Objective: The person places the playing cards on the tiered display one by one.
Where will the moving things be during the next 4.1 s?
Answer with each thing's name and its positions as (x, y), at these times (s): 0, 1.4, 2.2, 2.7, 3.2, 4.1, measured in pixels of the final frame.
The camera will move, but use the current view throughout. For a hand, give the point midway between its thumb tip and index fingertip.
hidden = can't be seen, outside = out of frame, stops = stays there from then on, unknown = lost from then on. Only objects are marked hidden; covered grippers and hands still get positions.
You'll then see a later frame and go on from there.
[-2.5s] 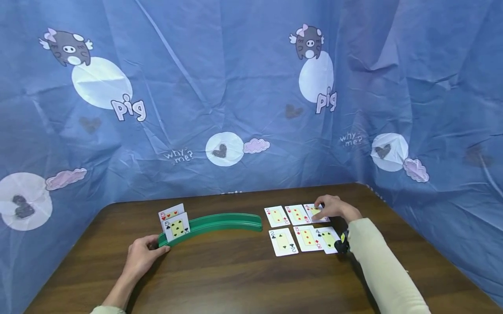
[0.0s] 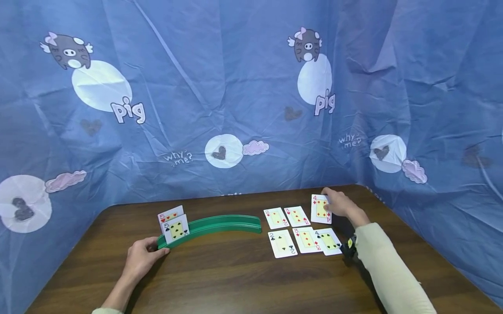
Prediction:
four of diamonds playing card: (321, 209) (265, 186) (230, 193) (209, 200) (198, 208) (197, 212)
right hand: (316, 199) (265, 179) (234, 185) (214, 192) (203, 199) (201, 203)

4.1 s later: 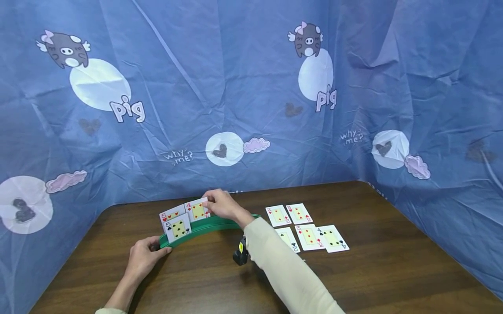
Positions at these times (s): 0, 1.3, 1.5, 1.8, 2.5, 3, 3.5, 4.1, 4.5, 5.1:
right hand: (202, 201) (240, 202) (249, 203) (262, 206) (292, 210) (306, 215) (318, 228) (321, 237) stops

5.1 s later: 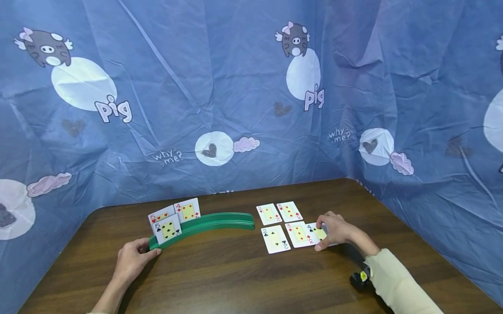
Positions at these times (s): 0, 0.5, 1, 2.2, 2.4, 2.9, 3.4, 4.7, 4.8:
four of spades playing card: (321, 235) (322, 235) (324, 233) (327, 224) (326, 221) (309, 207) (282, 195) (221, 199) (217, 199)
right hand: (311, 235) (311, 232) (312, 230) (323, 213) (323, 210) (309, 198) (282, 186) (225, 188) (222, 189)

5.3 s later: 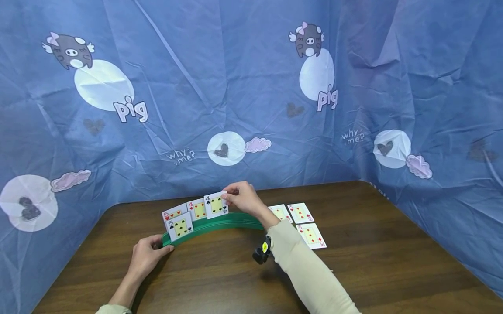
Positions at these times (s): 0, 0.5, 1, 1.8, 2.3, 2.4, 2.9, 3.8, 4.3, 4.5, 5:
four of spades playing card: (216, 205) (209, 211) (206, 215) stops
right hand: (221, 194) (214, 200) (211, 204) (209, 207) (210, 209) (212, 208) (228, 200) (271, 186) (283, 191) (286, 195) (290, 204)

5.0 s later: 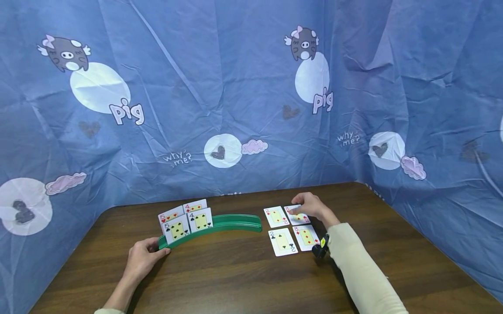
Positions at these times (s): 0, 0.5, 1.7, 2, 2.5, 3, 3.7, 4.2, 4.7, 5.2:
three of hearts playing card: (297, 215) (297, 215) (297, 215) (297, 215) (297, 215) (299, 214) (301, 210) (304, 209) (305, 206) (297, 199)
right hand: (287, 206) (289, 213) (290, 215) (291, 215) (290, 214) (290, 207) (292, 206) (300, 200) (306, 198) (297, 190)

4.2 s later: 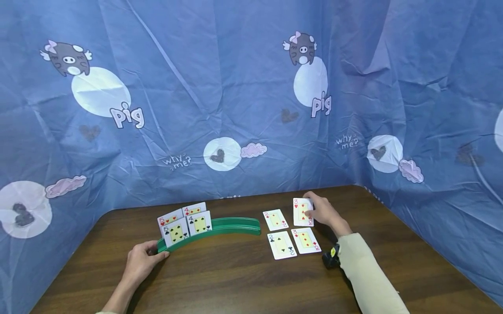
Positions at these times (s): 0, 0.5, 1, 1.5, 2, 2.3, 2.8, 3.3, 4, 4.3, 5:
three of hearts playing card: (303, 212) (304, 209) (296, 202) (279, 196) (262, 196) (252, 197) (237, 200) (229, 203) (223, 207) (220, 209) (219, 210)
right hand: (300, 203) (305, 200) (296, 193) (280, 189) (264, 187) (254, 188) (240, 191) (233, 193) (226, 197) stops

